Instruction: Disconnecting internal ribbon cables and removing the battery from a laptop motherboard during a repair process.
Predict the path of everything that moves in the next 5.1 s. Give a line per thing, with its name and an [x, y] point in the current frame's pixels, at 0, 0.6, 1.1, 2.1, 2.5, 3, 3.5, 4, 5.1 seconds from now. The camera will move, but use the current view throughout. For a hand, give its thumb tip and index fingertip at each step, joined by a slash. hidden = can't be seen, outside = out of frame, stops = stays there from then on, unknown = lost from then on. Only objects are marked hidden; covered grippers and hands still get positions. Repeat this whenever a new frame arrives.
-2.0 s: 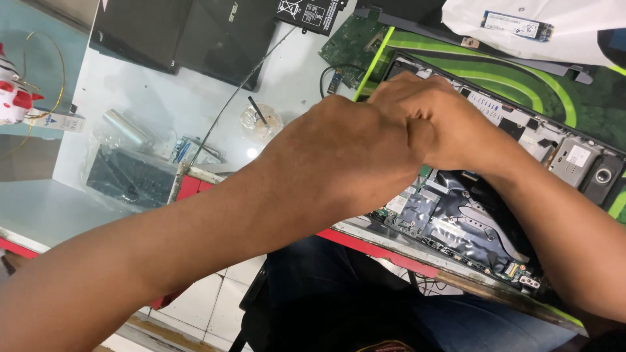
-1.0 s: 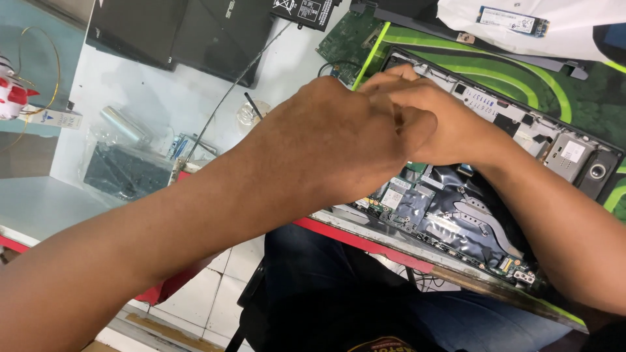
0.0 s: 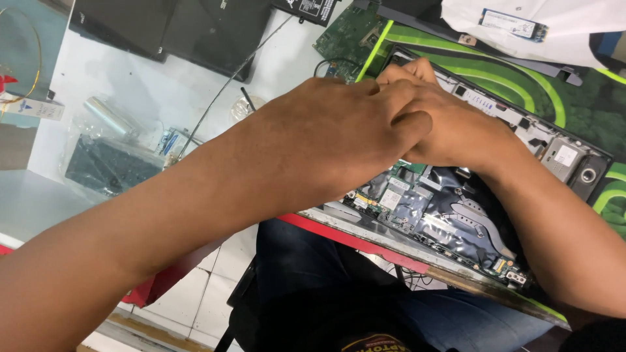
neon green screwdriver: hidden [309, 127] [226, 143] [286, 187] [318, 186] hidden hidden hidden hidden
left hand: [346, 141]/[384, 139] [300, 140]/[297, 128] [216, 147]/[215, 147] [281, 189]/[284, 188] [305, 187]/[296, 192] [295, 185]/[321, 187] [325, 174]/[325, 195] [320, 199]/[345, 204] [333, 182]/[344, 196]
right hand: [381, 132]/[382, 137] [353, 144]/[375, 144] [462, 48]/[462, 47] [445, 113]/[433, 91] [381, 190]/[347, 167] [356, 195]/[339, 188] [355, 181]/[344, 178] [362, 196]/[317, 141] [346, 177]/[340, 176]

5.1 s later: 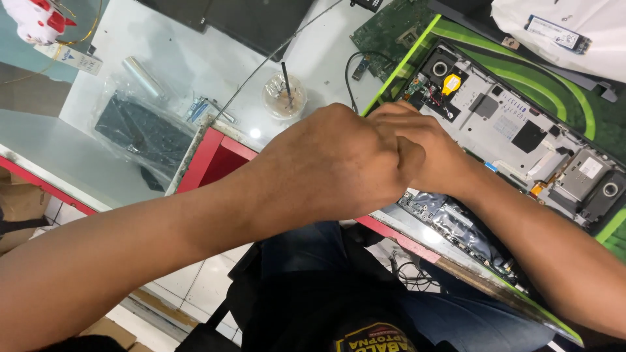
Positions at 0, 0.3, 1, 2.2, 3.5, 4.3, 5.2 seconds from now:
left hand: [370, 144]/[379, 158] [353, 167]/[375, 156] [353, 126]/[361, 127] [306, 76]/[298, 89] [313, 75]/[303, 85] stops
right hand: [375, 152]/[369, 149] [401, 156]/[395, 159] [373, 163]/[373, 142] [435, 126]/[438, 117] [399, 124]/[400, 132] [396, 173]/[395, 163] [401, 196]/[399, 178]

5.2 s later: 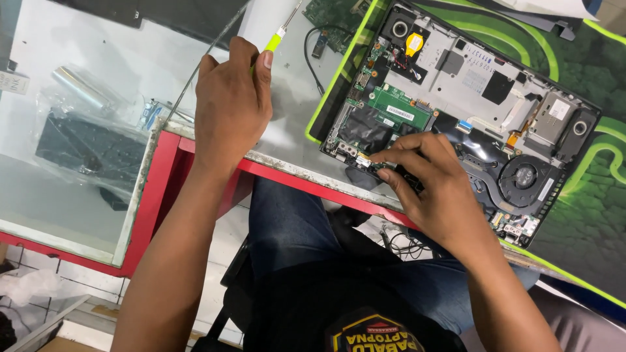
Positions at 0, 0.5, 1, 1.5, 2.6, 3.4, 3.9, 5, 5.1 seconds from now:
left hand: [265, 56]/[254, 72] [263, 55]/[254, 71] [264, 54]/[255, 72] [269, 57]/[257, 69] [383, 170]/[398, 167] [384, 165]/[400, 178] [426, 162]/[440, 163] [424, 153]/[451, 152] [410, 170]/[452, 159]
right hand: [379, 176]/[374, 157] [383, 164]/[380, 166] [393, 175]/[404, 169] [392, 179]/[396, 178] [427, 177]/[405, 164] [420, 162]/[437, 180] [411, 149]/[403, 152] [415, 159]/[397, 119] [428, 153]/[410, 138]

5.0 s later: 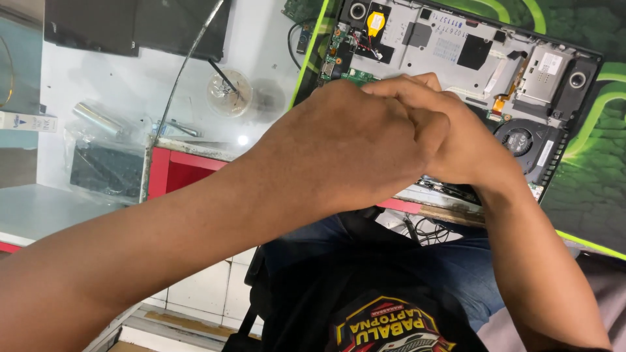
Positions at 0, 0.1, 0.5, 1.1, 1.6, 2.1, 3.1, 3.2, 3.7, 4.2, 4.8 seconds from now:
neon green screwdriver: hidden hidden hidden [257, 68] [214, 55] stops
left hand: [384, 131]/[409, 126] [376, 150]/[415, 133] [361, 143]/[364, 150] [249, 77]/[248, 79] [203, 64]/[208, 76] [203, 67]/[208, 72] [202, 65]/[207, 73] [203, 64]/[208, 74] stops
right hand: [386, 138]/[362, 101] [401, 130]/[379, 118] [393, 149]/[390, 126] [366, 153]/[370, 148] [371, 138]/[377, 139] outside outside [414, 82]/[418, 74] [364, 133]/[372, 144] [367, 135]/[363, 142] [360, 155]/[364, 157]

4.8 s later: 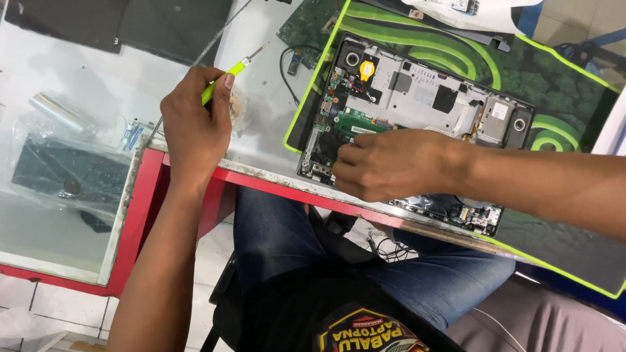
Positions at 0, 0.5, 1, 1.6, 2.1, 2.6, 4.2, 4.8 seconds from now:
neon green screwdriver: [236, 69] [304, 145] [303, 143] [305, 145] [301, 145] [250, 113] outside hidden
small wireless card with white label: hidden hidden hidden [413, 89] [490, 11] outside stops
left hand: [225, 76]/[224, 88] [330, 192]/[306, 147] [331, 185]/[305, 149] [332, 185]/[306, 139] [332, 187]/[303, 143] [280, 132]/[277, 108] outside [344, 157]/[360, 148]
right hand: [359, 172]/[362, 175] [356, 175]/[358, 176] [357, 170]/[355, 174] [400, 107]/[389, 105] unknown

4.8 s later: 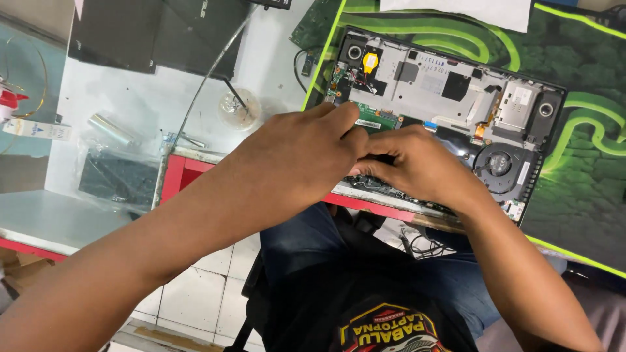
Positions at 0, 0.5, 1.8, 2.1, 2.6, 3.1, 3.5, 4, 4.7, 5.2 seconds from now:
neon green screwdriver: hidden hidden hidden hidden hidden [242, 77] [268, 92] [260, 95] [326, 156] [340, 163]
left hand: [330, 161]/[344, 150] [327, 160]/[349, 149] [378, 150]/[391, 144] [371, 152]/[379, 165] [346, 126]/[349, 137] [242, 98]/[242, 96] [265, 109]/[260, 105] [261, 112]/[253, 101] [331, 161]/[330, 165] [331, 169]/[344, 161]
right hand: [350, 174]/[345, 162] [357, 170]/[348, 156] [356, 163]/[355, 115] [376, 161]/[357, 130] [377, 170]/[380, 150] [478, 39]/[480, 52] outside outside [366, 179]/[354, 171] [351, 192]/[343, 182]

